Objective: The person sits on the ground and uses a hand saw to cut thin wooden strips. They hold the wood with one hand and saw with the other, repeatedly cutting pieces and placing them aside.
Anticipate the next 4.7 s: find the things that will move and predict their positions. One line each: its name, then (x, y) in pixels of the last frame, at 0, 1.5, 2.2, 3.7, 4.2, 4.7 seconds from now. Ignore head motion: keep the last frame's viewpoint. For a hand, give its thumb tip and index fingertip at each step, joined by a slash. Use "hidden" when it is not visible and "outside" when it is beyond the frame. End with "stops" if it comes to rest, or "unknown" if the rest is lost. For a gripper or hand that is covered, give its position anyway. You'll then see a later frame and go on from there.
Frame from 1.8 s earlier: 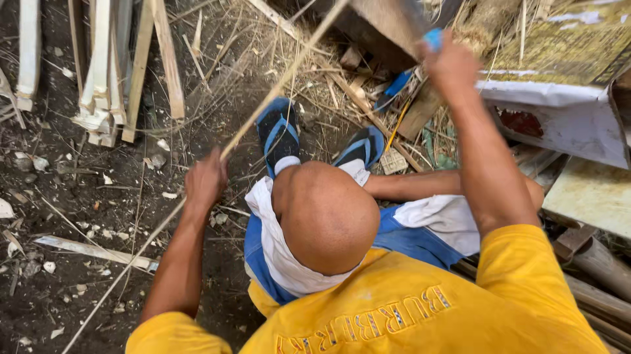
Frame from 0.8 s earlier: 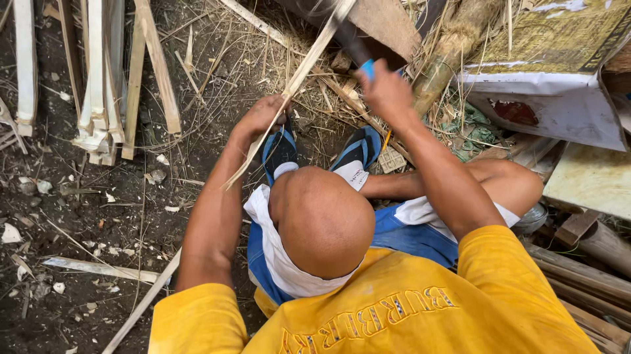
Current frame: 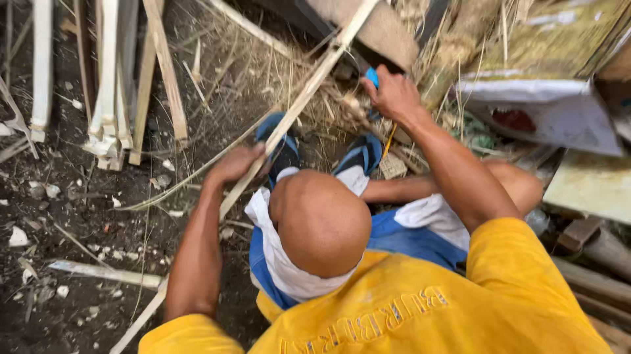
machete with blue handle: (340, 47) (273, 83) (469, 5) (366, 35) (368, 43) (351, 54)
long thin bamboo strip: (251, 172) (252, 158) (228, 160) (217, 180) (218, 187) (222, 186)
left hand: (260, 146)/(261, 168) (265, 142)/(265, 160) (253, 129)/(252, 144) (237, 160)/(230, 165) (233, 170)/(225, 172) (254, 150)/(247, 138)
right hand: (362, 81)/(381, 84) (352, 103)/(360, 99) (454, 24)/(461, 31) (376, 70)/(398, 69) (386, 78)/(408, 79) (369, 98)/(387, 97)

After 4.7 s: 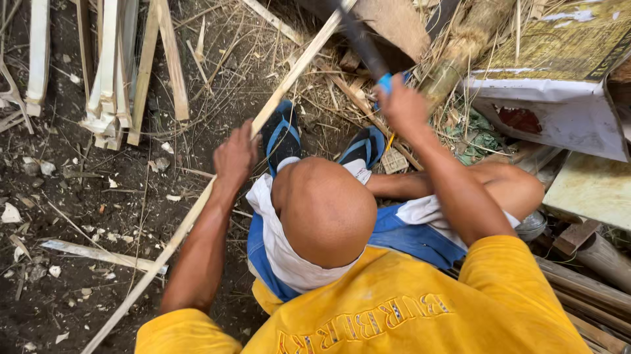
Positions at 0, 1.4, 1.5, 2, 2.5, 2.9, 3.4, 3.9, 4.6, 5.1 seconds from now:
machete with blue handle: (360, 41) (391, 23) (413, 14) (394, 27) (389, 19) (436, 1) (293, 54) (250, 75) (281, 56) (313, 41)
long thin bamboo strip: (222, 172) (225, 167) (222, 165) (221, 161) (214, 172) (223, 172) (155, 247) (112, 253) (123, 274) (123, 274)
thin bamboo shaving: hidden hidden hidden hidden hidden hidden hidden hidden (249, 68) (195, 44)
left hand: (256, 137)/(249, 124) (244, 142)/(245, 144) (243, 146)/(240, 148) (291, 81)/(291, 82) (251, 116)/(252, 115) (264, 117)/(261, 113) (225, 160)/(219, 151) (184, 160)/(169, 150) (298, 108)/(261, 77) (219, 72)/(226, 71)
right hand: (376, 88)/(394, 88) (396, 59)/(403, 61) (416, 45)/(427, 53) (389, 71)/(408, 66) (394, 56)/(409, 64) (428, 28)/(441, 40) (338, 103)/(346, 91) (307, 123)/(316, 114) (316, 111)/(330, 107) (336, 112)/(347, 111)

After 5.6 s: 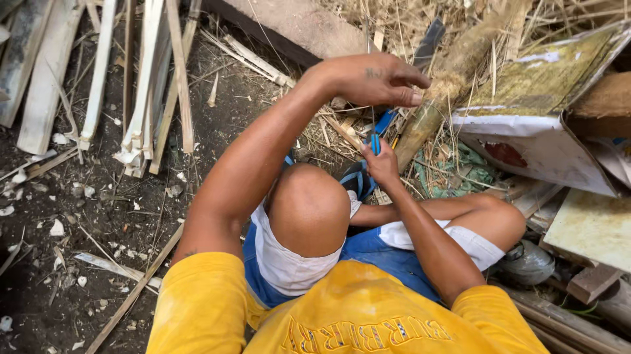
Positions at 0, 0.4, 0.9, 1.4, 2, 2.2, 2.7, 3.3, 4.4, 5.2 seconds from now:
machete with blue handle: (372, 113) (346, 84) (326, 82) (382, 76) (405, 82) (419, 85) (331, 88) (382, 61) (355, 60) (354, 69)
long flat bamboo strip: (181, 74) (181, 74) (171, 61) (317, 72) (340, 75) (356, 77) (346, 95) (335, 92) (334, 92) (319, 98)
left hand: (411, 102)/(420, 82) (242, 96)/(214, 68) (196, 112)/(195, 121) (297, 126)/(291, 120) (302, 125)/(302, 129) (309, 124)/(313, 135) (312, 137)/(318, 142) (288, 152)/(288, 164) (287, 151)/(286, 162) (271, 158)/(262, 160)
right hand: (362, 145)/(368, 149) (352, 150)/(360, 149) (334, 145)/(343, 146) (369, 136)/(377, 138) (384, 131)/(395, 127) (392, 137)/(398, 136) (361, 136)/(373, 131) (397, 95)/(411, 101) (383, 105)/(398, 108) (368, 106)/(385, 111)

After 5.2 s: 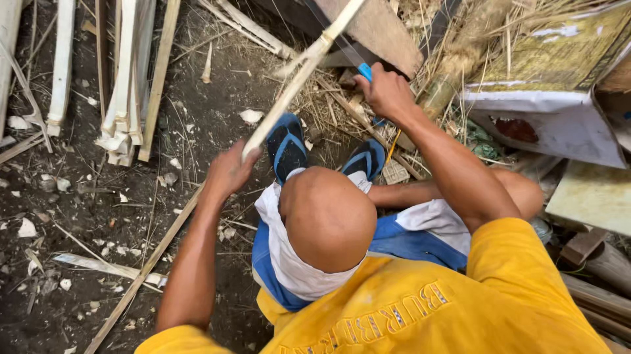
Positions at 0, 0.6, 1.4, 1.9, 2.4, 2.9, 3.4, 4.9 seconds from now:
machete with blue handle: (335, 34) (304, 71) (366, 30) (370, 38) (255, 88) (359, 21) (353, 36) (398, 34)
long flat bamboo strip: (301, 79) (268, 130) (256, 137) (251, 133) (249, 148) (244, 147) (238, 160) (244, 163)
left hand: (257, 150)/(247, 152) (281, 138)/(266, 135) (250, 176)/(235, 165) (288, 109)/(267, 83) (274, 123)/(259, 121) (259, 154)/(245, 149) (253, 174)/(230, 153) (272, 127)/(255, 92)
right hand: (355, 77)/(375, 79) (334, 96)/(351, 89) (382, 64)/(400, 54) (376, 80)/(387, 59) (341, 104)/(347, 97) (370, 55)/(393, 35) (379, 76)/(392, 70) (403, 63)/(422, 56)

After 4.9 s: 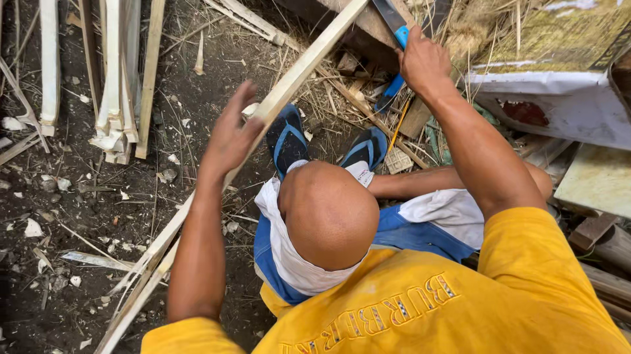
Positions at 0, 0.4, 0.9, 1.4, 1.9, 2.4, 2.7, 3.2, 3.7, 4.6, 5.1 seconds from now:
machete with blue handle: (390, 18) (390, 22) (308, 51) (300, 40) (352, 12) (297, 50) (379, 4) (420, 8) (363, 31) (346, 41) (374, 24)
long flat bamboo strip: (237, 162) (251, 144) (289, 110) (277, 115) (276, 120) (276, 112) (277, 108) (287, 116) (290, 115) (281, 134) (281, 134)
pale split bamboo offcut: hidden hidden hidden hidden hidden hidden hidden (299, 70) (285, 115) (270, 59) (288, 15)
left hand: (264, 123)/(244, 87) (286, 80)/(291, 78) (289, 107)/(292, 125) (268, 141)/(268, 158) (256, 150)/(257, 168) (262, 152)/(260, 166) (258, 155)/(257, 170) (262, 156)/(264, 170) (287, 98)/(275, 74) (262, 102)/(250, 72) (279, 42)/(286, 35)
right hand: (397, 49)/(416, 40) (396, 60)/(408, 49) (346, 85)/(357, 77) (387, 55)/(397, 38) (380, 50)/(385, 31) (353, 94)/(352, 89) (394, 48)/(408, 37) (425, 46)/(433, 42) (364, 83)/(375, 85) (357, 96)/(363, 87) (363, 84)/(375, 58)

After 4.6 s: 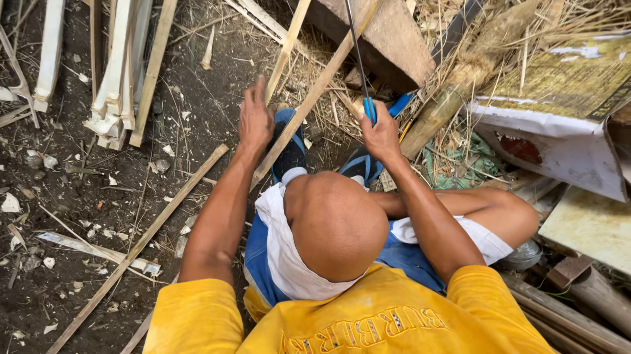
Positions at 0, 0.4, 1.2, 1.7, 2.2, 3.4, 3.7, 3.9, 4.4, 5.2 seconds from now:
machete with blue handle: (358, 57) (387, 47) (353, 48) (371, 59) (370, 49) (289, 113) (337, 45) (284, 103) (356, 39) (304, 97)
long flat bamboo strip: (281, 138) (281, 138) (281, 138) (285, 129) (243, 107) (244, 163) (251, 159) (256, 154) (239, 159) (247, 156)
pale split bamboo offcut: (281, 64) (305, 24) hidden hidden hidden hidden hidden hidden hidden hidden
left hand: (268, 104)/(260, 74) (292, 48)/(300, 43) unknown
right hand: (361, 111)/(369, 103) (369, 102)/(383, 78) (359, 118)/(362, 122) (375, 114)/(382, 114) (372, 95)/(379, 97) (366, 130)/(382, 116) (375, 90)/(397, 91) (353, 119)/(370, 108) (402, 91)/(415, 90) (358, 127)/(375, 119)

